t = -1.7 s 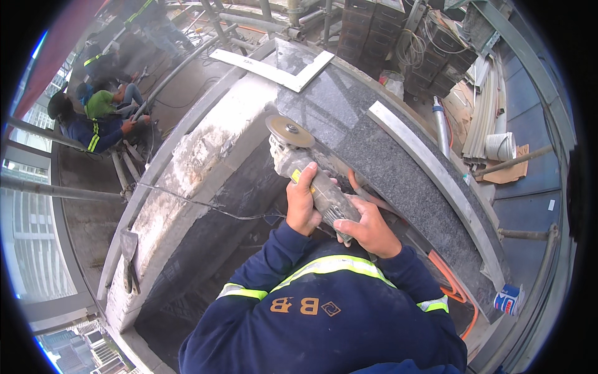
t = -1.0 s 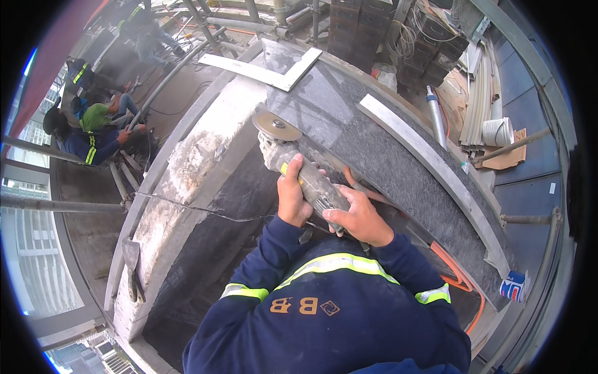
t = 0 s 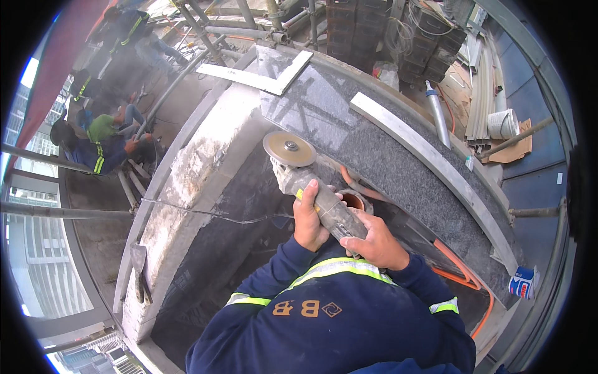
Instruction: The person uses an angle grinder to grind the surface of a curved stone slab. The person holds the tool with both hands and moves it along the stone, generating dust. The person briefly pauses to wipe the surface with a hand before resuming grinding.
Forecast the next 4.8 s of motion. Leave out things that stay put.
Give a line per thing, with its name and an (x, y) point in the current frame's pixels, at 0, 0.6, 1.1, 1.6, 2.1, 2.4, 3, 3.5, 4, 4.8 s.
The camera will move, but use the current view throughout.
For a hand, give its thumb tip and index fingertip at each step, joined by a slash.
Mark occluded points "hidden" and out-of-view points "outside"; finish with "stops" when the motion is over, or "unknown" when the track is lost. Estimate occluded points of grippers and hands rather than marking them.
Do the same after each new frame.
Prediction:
dusty gray angle grinder: (313, 192) (304, 185) (299, 179) (292, 172) (302, 183) (313, 194) (317, 194) (306, 181) (301, 174) (316, 187)
left hand: (311, 182)/(327, 187) (297, 172)/(318, 179) (292, 167)/(311, 173) (285, 158)/(305, 165) (296, 171)/(314, 177) (306, 183)/(327, 189) (310, 183)/(329, 189) (298, 171)/(320, 177) (294, 162)/(315, 169) (308, 176)/(327, 180)
right hand: (343, 242)/(338, 217) (332, 232)/(329, 209) (326, 225)/(325, 204) (320, 215)/(318, 197) (333, 228)/(329, 206) (347, 243)/(341, 217) (350, 244)/(343, 221) (336, 228)/(332, 207) (329, 218)/(325, 197) (348, 234)/(341, 213)

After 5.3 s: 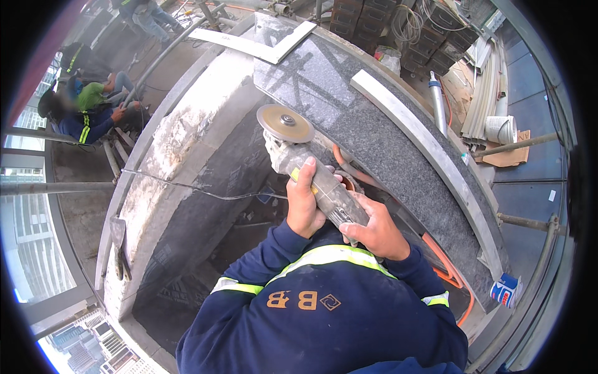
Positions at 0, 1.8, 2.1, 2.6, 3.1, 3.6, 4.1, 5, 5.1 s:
dusty gray angle grinder: (311, 171) (309, 176) (312, 175) (313, 176) (303, 165) (296, 156) (298, 155) (316, 182) (317, 183)
left hand: (306, 158)/(323, 164) (304, 164)/(323, 171) (306, 163)/(325, 169) (308, 164)/(327, 170) (297, 153)/(317, 160) (291, 143)/(312, 151) (298, 143)/(312, 146) (313, 169)/(331, 175) (313, 170)/(331, 176)
right hand: (342, 227)/(337, 198) (341, 231)/(336, 203) (344, 230)/(339, 200) (345, 231)/(339, 203) (334, 218)/(328, 194) (324, 206)/(321, 183) (328, 208)/(324, 183) (348, 239)/(344, 208) (348, 240)/(344, 209)

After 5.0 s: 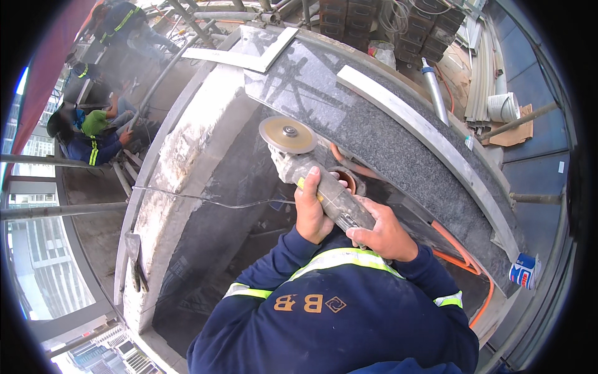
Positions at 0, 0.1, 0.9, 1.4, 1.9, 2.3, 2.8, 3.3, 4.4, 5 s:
dusty gray angle grinder: (315, 180) (315, 181) (306, 168) (299, 160) (299, 161) (312, 173) (321, 182) (320, 179) (301, 155) (313, 172)
left hand: (310, 168)/(331, 172) (310, 169)/(331, 173) (299, 157)/(320, 162) (293, 149)/(313, 154) (292, 149)/(313, 154) (305, 161)/(325, 166) (316, 171)/(334, 173) (317, 168)/(334, 171) (296, 143)/(315, 147) (311, 162)/(328, 164)
right hand: (350, 232)/(344, 203) (351, 233)/(345, 203) (339, 219)/(334, 191) (330, 209)/(326, 184) (331, 209)/(326, 184) (346, 223)/(340, 195) (357, 234)/(351, 203) (355, 230)/(350, 199) (330, 202)/(326, 175) (349, 222)/(342, 197)

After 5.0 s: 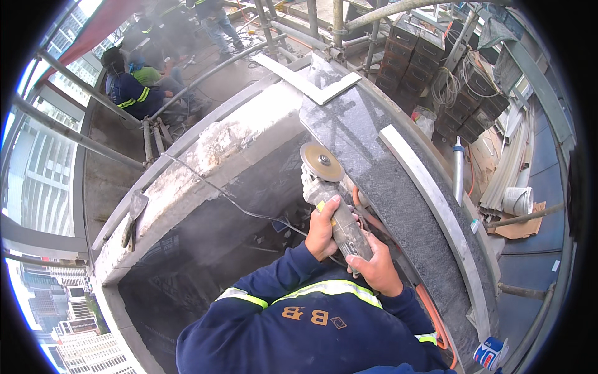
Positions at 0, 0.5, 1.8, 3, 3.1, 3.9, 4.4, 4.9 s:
dusty gray angle grinder: (334, 206) (339, 213) (343, 216) (339, 210) (338, 206) (336, 204) (346, 223) (350, 230)
left hand: (335, 196)/(347, 204) (339, 202)/(350, 207) (343, 206)/(352, 208) (340, 201)/(350, 206) (336, 195)/(350, 204) (335, 194)/(347, 200) (346, 213)/(354, 215) unknown
right hand: (349, 258)/(350, 236) (354, 267)/(355, 241) (356, 271)/(358, 244) (352, 265)/(355, 238) (350, 261)/(353, 235) (349, 258)/(352, 233) (360, 278)/(361, 251) (364, 285)/(365, 256)

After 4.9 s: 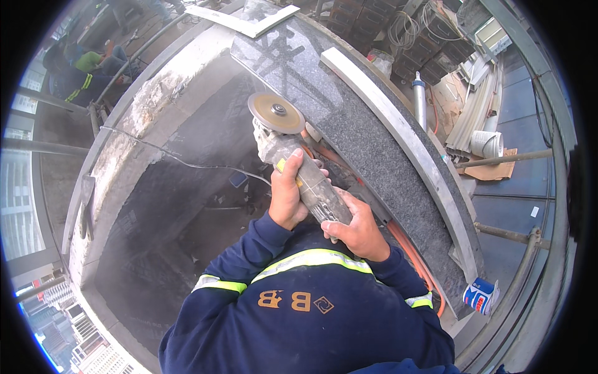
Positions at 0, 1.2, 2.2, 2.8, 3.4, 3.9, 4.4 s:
dusty gray angle grinder: (299, 164) (279, 138) (290, 156) (301, 170) (296, 160) (288, 151) (282, 143)
right hand: (325, 225)/(322, 192) (300, 196)/(300, 170) (314, 218)/(313, 186) (328, 232)/(326, 198) (320, 223)/(319, 190) (312, 213)/(312, 183) (303, 200)/(303, 174)

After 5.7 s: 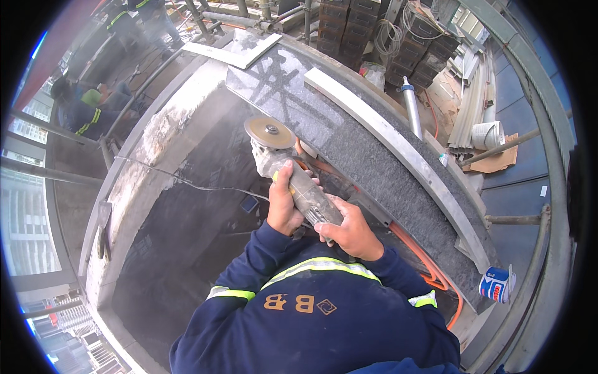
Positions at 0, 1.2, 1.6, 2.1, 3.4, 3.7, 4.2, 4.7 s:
dusty gray angle grinder: (292, 175) (292, 178) (285, 168) (280, 161) (297, 180) (301, 184) (303, 185) (295, 177)
left hand: (283, 162)/(303, 168) (286, 169)/(304, 173) (280, 158)/(297, 162) (274, 152)/(297, 161) (290, 168)/(307, 173) (294, 173)/(309, 178) (294, 173)/(311, 179) (288, 166)/(304, 171)
right hand: (317, 227)/(315, 200) (317, 230)/(314, 205) (309, 219)/(307, 194) (301, 211)/(302, 187) (323, 234)/(321, 204) (328, 238)/(325, 208) (332, 237)/(327, 209) (323, 228)/(320, 200)

